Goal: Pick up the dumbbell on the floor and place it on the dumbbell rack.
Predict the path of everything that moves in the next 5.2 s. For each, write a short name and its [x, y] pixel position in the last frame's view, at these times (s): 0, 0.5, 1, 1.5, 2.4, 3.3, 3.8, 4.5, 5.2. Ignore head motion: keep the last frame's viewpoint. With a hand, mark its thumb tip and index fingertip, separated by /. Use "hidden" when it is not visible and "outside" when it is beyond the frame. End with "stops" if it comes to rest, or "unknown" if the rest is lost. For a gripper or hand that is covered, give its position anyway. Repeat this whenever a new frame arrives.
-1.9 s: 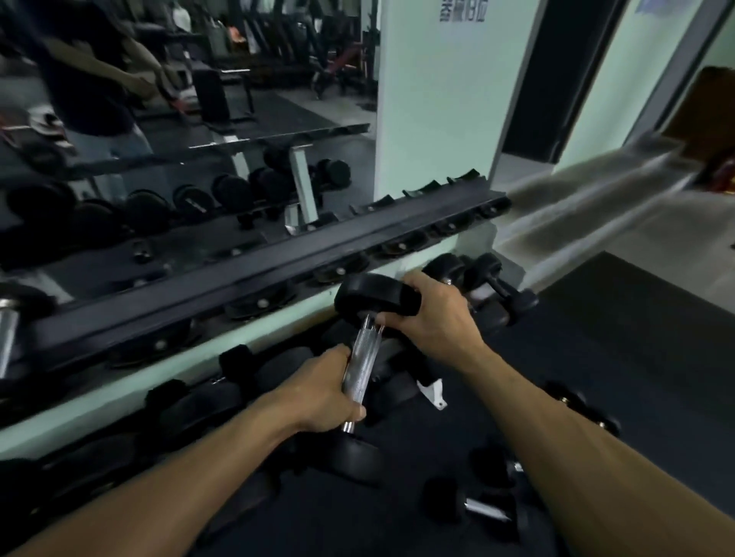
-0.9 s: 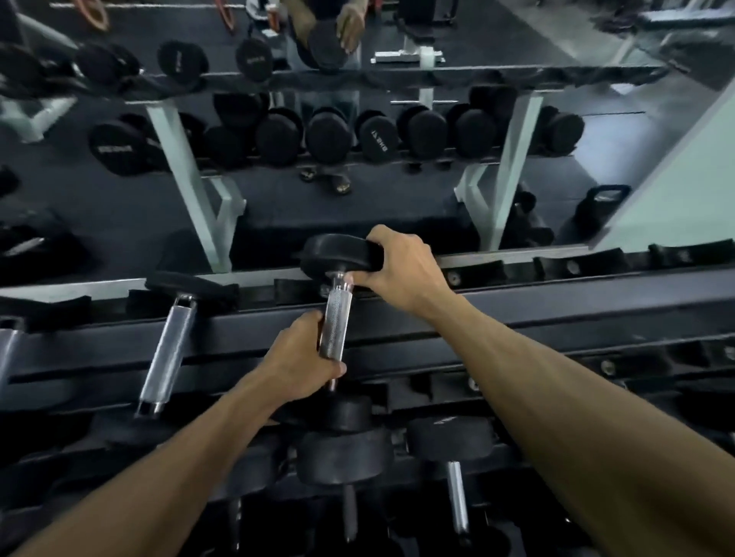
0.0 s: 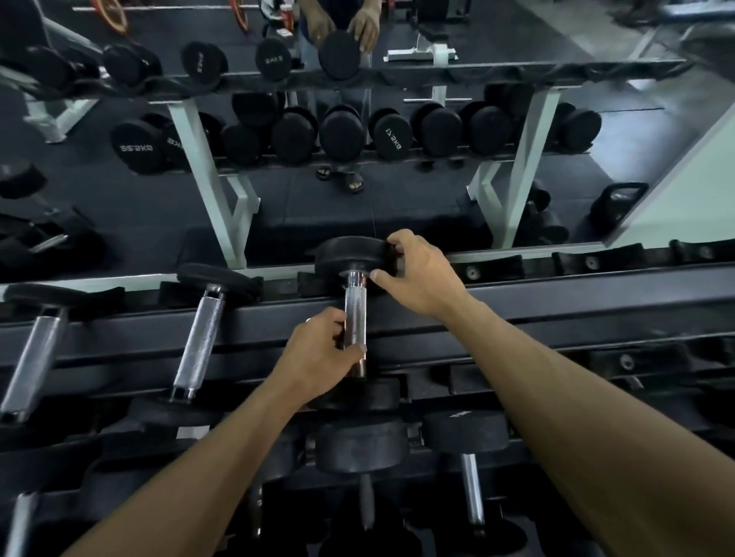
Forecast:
small black dumbbell with chrome handle: outside outside outside outside outside outside outside outside [734, 507]
left hand: [366, 346]/[349, 316] [446, 413]/[431, 352] outside outside outside outside outside outside outside
right hand: [372, 273]/[388, 243] [514, 365]/[537, 320] outside outside outside outside outside outside outside

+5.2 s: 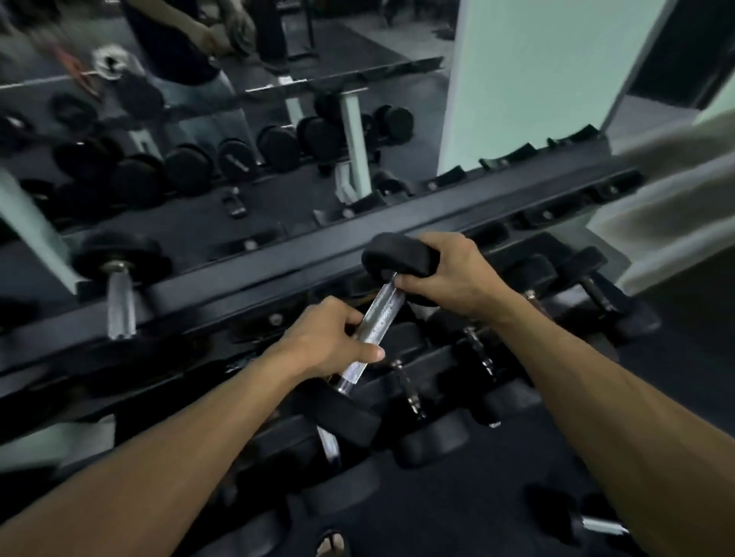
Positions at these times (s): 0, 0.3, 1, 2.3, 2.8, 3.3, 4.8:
small black dumbbell with chrome handle: [367, 335] [272, 291] [260, 262] stops
left hand: [385, 351]/[377, 339] [285, 302]/[270, 303] [274, 261]/[261, 267] [323, 233]/[320, 206] [559, 358]/[550, 318] outside outside
right hand: [396, 281]/[400, 264] [287, 237]/[285, 217] [252, 225]/[243, 214] [353, 207]/[362, 176] [597, 314]/[602, 279] outside outside

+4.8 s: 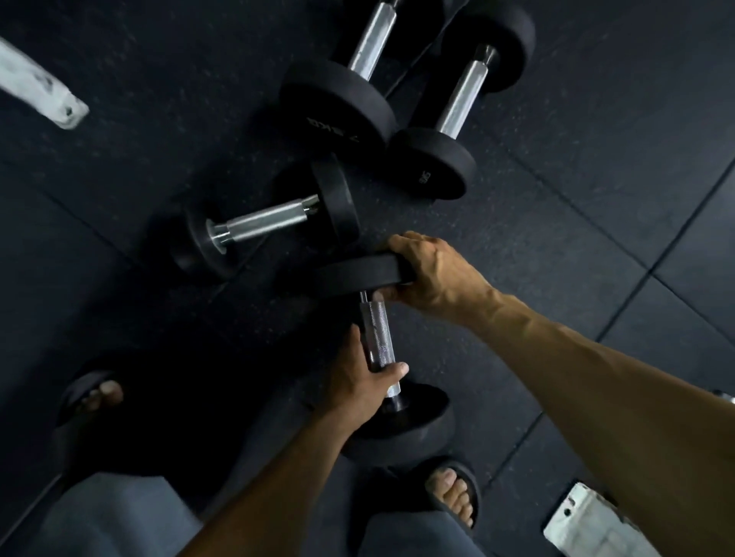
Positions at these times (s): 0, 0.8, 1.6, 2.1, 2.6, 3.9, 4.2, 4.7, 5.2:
black 7.5 kg dumbbell with wide heads: [380, 350] [357, 417] hidden hidden hidden hidden hidden hidden hidden
left hand: [406, 364]/[352, 325] [379, 451]/[365, 390] unknown
right hand: [368, 296]/[378, 263] [402, 332]/[451, 308] unknown

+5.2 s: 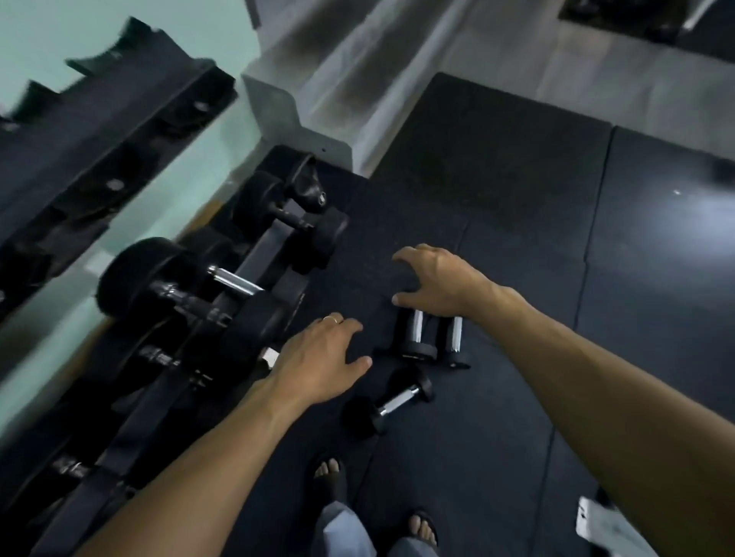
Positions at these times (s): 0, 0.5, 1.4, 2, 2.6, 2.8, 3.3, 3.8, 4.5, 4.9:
small black dumbbell with chrome handle: [399, 401] [399, 401] [397, 399] [401, 389] [391, 308] [350, 274] [128, 191] outside outside outside
left hand: [374, 352]/[362, 317] [409, 392]/[403, 376] [398, 408]/[395, 392] [405, 399]/[399, 383] [405, 319]/[384, 299] [367, 288]/[347, 274] [147, 208]/[114, 199] outside outside outside
right hand: [391, 297]/[394, 252] [428, 373]/[432, 354] [414, 389]/[420, 374] [424, 372]/[424, 355] [420, 268]/[410, 242] [373, 225]/[357, 196] [123, 117]/[82, 82] outside outside outside

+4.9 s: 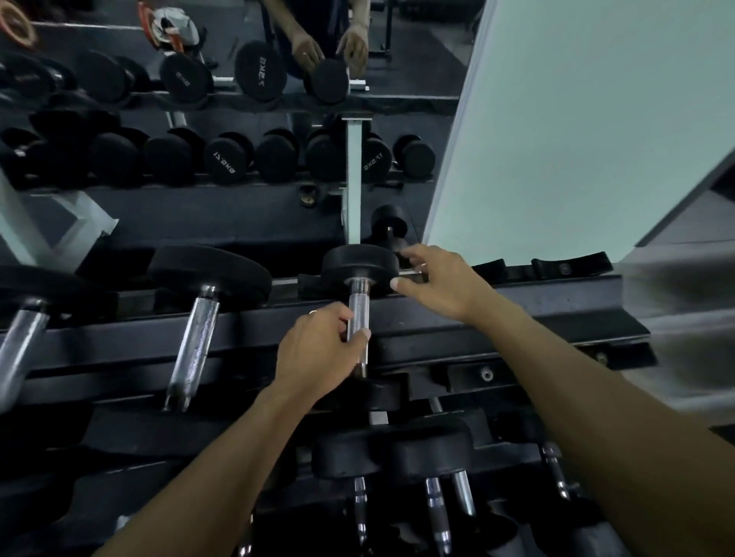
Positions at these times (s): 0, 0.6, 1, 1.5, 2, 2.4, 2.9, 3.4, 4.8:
black 7.5 kg dumbbell: outside outside outside outside outside outside outside outside [553, 326]
left hand: [366, 325]/[353, 313] [592, 486]/[569, 420] outside outside outside outside outside outside [543, 366]/[525, 327]
right hand: [392, 281]/[400, 254] [620, 442]/[628, 383] outside outside outside outside outside outside [554, 277]/[559, 262]

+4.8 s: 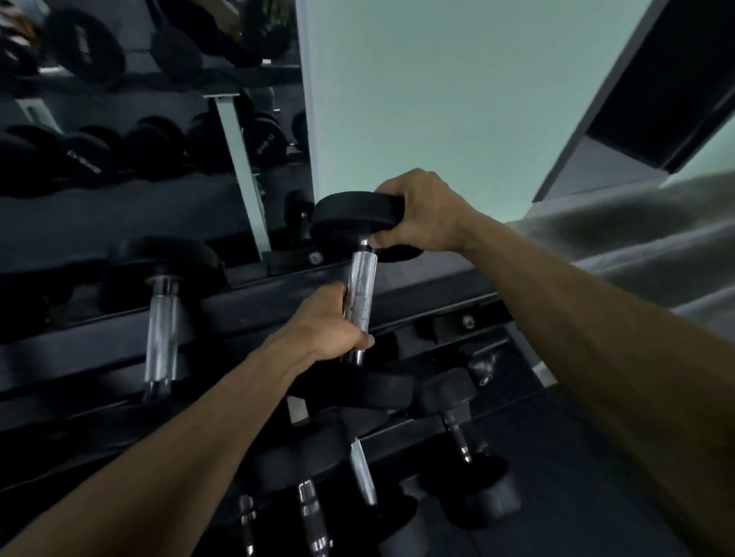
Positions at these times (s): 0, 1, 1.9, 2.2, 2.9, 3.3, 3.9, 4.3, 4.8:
black 7.5 kg dumbbell: [359, 301] [348, 299] [272, 268] stops
left hand: [376, 345]/[361, 304] [361, 318]/[345, 295] outside outside outside outside outside outside outside
right hand: [374, 244]/[380, 226] [340, 236]/[338, 203] outside outside outside outside outside outside outside

